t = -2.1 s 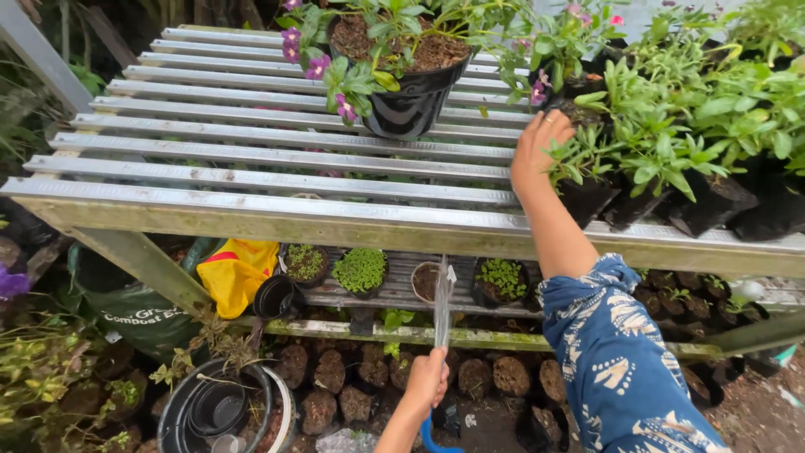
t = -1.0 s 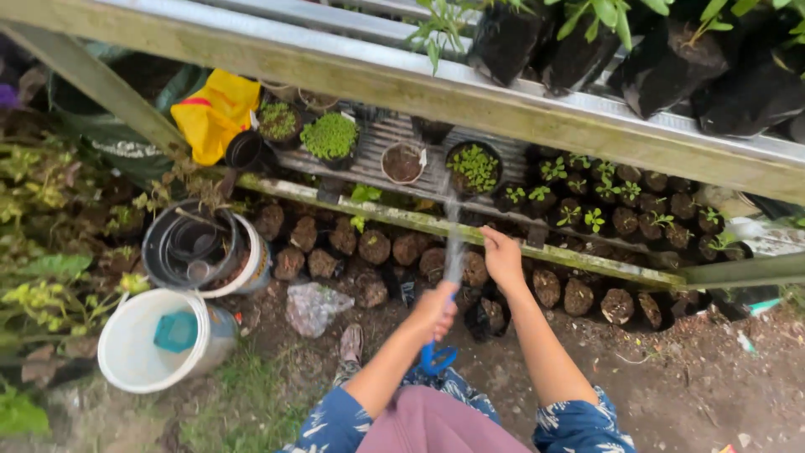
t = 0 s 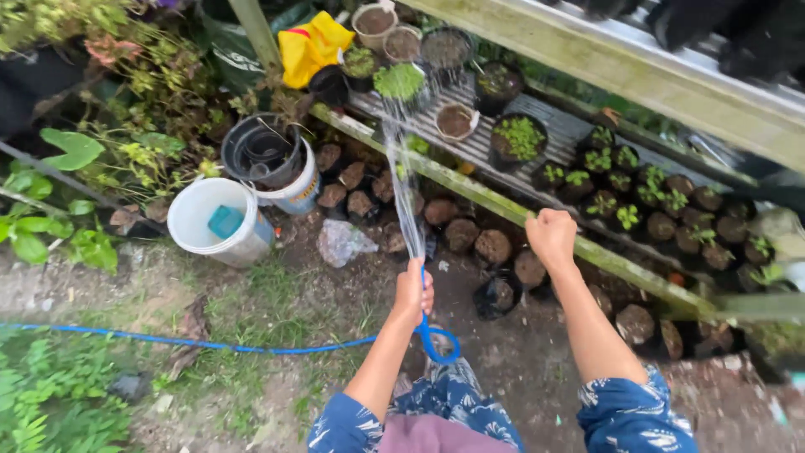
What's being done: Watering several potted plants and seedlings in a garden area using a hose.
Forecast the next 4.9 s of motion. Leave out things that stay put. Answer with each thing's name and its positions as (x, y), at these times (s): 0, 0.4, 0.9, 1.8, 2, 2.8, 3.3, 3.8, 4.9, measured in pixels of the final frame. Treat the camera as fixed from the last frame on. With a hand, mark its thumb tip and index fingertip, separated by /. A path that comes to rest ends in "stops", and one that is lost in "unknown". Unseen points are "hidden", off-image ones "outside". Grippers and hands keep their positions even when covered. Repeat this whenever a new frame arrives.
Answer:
blue garden hose: (428, 340) (440, 356) (501, 368) (558, 310) (567, 302) (590, 306) (522, 303) (497, 327) (501, 320)
leafy seedling in black polybag: (760, 277) (760, 277) (760, 277) (760, 277) (760, 277) (759, 246) (645, 246) (560, 219) (537, 211)
left hand: (422, 258)/(427, 285) (552, 350)/(538, 376) (659, 380)/(632, 400) (644, 287)/(638, 310) (661, 280)/(652, 302) (648, 281)/(647, 299) (561, 286)/(569, 308) (520, 298)/(531, 320) (521, 285)/(531, 303)
right hand: (532, 216)/(540, 225) (588, 285)/(611, 260) (777, 379)/(797, 363) (721, 282)/(721, 280) (727, 267)/(725, 265) (736, 259)/(735, 257) (665, 262)/(658, 257) (581, 226)/(574, 223) (549, 213)/(551, 208)

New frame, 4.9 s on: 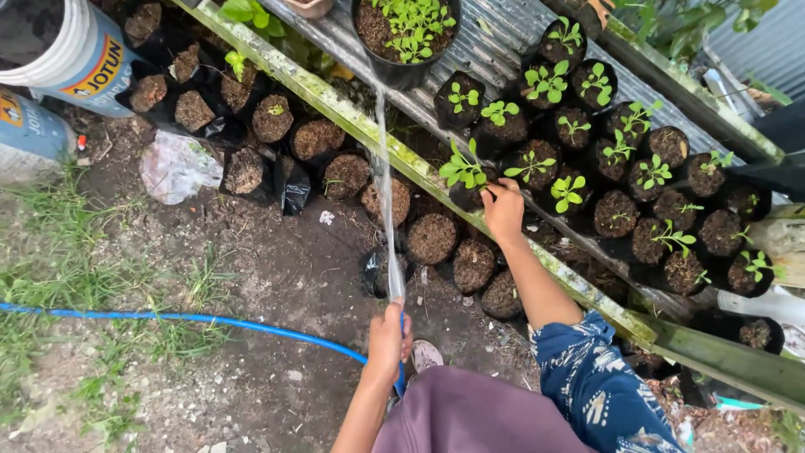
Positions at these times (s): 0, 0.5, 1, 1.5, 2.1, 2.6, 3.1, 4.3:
blue garden hose: (346, 351) (349, 350) (350, 350) (352, 343) (340, 358) (334, 357) (326, 351) (166, 441)
leafy seedling in black polybag: (468, 184) (471, 197) (466, 198) (466, 186) (464, 195) (450, 196) (450, 196) (387, 235)
left hand: (397, 300)/(402, 332) (412, 295)/(415, 328) (420, 298)/(422, 328) (422, 293)/(424, 326) (417, 301)/(418, 336) (437, 307)/(436, 339) (416, 290)/(414, 322) (246, 281)/(263, 330)
right hand: (483, 192)/(488, 185) (484, 206)/(486, 203) (482, 206)/(484, 199) (471, 194)/(488, 175) (487, 198)/(497, 185) (474, 174)/(465, 174) (496, 194)/(493, 187) (426, 259)/(407, 249)

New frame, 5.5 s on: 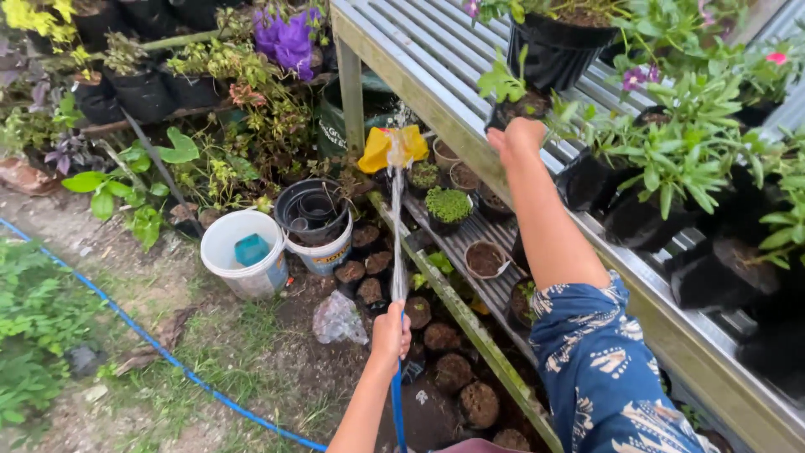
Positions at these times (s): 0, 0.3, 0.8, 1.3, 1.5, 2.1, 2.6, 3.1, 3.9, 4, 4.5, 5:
blue garden hose: (398, 403) (401, 380) (374, 394) (375, 400) (377, 398) (400, 445) outside outside outside outside outside outside
leafy seedling in black polybag: (516, 107) (536, 105) (535, 122) (534, 127) (610, 184) stops
left hand: (399, 298)/(402, 325) (400, 280)/(404, 308) (438, 294)/(422, 321) (460, 282)/(442, 312) (461, 288)/(443, 320) (468, 343)/(451, 372) (488, 412)/(475, 447) outside (449, 429)/outside (432, 407)/(422, 442) (423, 379)/(408, 407) (395, 392)/(382, 423)
right hand: (521, 115)/(519, 111) (544, 108)/(541, 109) (553, 131)/(549, 130) (557, 135)/(547, 141) (541, 145)/(528, 147) (545, 281)/(539, 284) (589, 427)/(595, 433) outside outside outside (516, 436)/outside outside/(488, 422)

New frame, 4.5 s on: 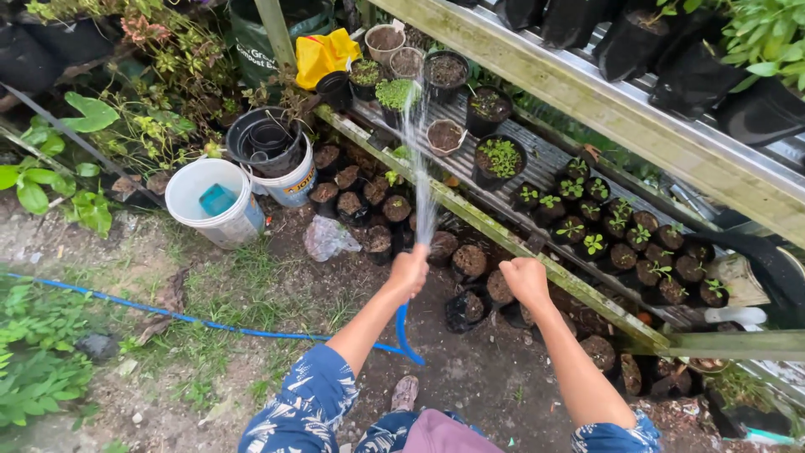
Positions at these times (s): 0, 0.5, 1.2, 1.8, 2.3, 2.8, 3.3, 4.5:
blue garden hose: (402, 333) (386, 347) (415, 360) (396, 360) (422, 362) (450, 393) (405, 412) (200, 322)
left hand: (422, 245)/(416, 270) (402, 265)/(399, 290) (443, 283)/(433, 307) (540, 369)/(519, 388) (586, 372)/(561, 391) (440, 316)/(446, 341) (357, 334)/(374, 355) outside/(24, 335)
right hand: (505, 263)/(514, 276) (476, 293)/(481, 262) (509, 310)/(522, 283) (574, 348)/(591, 330) (651, 393)/(664, 380) (593, 343)/(601, 326) (482, 337)/(483, 314) (292, 271)/(308, 268)

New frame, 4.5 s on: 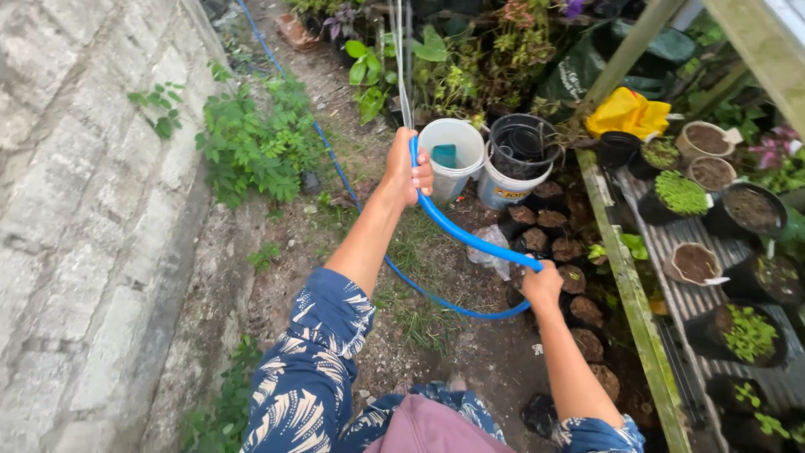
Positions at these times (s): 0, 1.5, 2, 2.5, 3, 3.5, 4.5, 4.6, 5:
blue garden hose: (463, 235) (410, 150) (419, 143) (440, 147) (458, 136) (430, 198) (435, 260) (435, 263) (431, 279)
left hand: (413, 130)/(416, 160) (327, 123)/(336, 135) (337, 116)/(346, 128) (360, 152)/(376, 157) (374, 130)/(389, 138) (359, 248)/(379, 244) (370, 333)/(392, 327) (371, 337)/(392, 331) (375, 371)/(394, 360)
right hand: (526, 256)/(535, 265) (441, 97)/(447, 96) (435, 93)/(442, 95) (441, 91)/(446, 91) (444, 86)/(446, 88) (391, 143)/(389, 138) (369, 214)/(363, 213) (370, 215)/(364, 214) (372, 230)/(367, 226)

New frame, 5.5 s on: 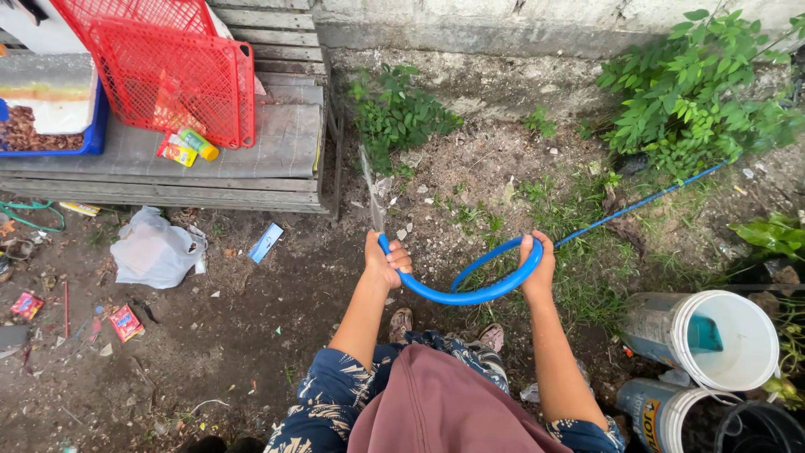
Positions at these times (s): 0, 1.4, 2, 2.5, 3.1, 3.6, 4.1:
blue garden hose: (465, 298) (486, 315) (517, 336) (598, 352) (616, 319) (594, 287) (566, 275)
left hand: (379, 230)/(387, 249) (411, 230)/(419, 253) (465, 239)/(465, 261) (555, 244)/(556, 266) (563, 223)/(567, 243) (538, 199)/(543, 216) (518, 188)/(522, 204)
right hand: (525, 237)/(532, 233) (548, 251)/(552, 247) (588, 283)/(591, 280) (688, 324)/(690, 324) (703, 289)/(707, 289) (677, 255)/(684, 257) (647, 243)/(655, 245)

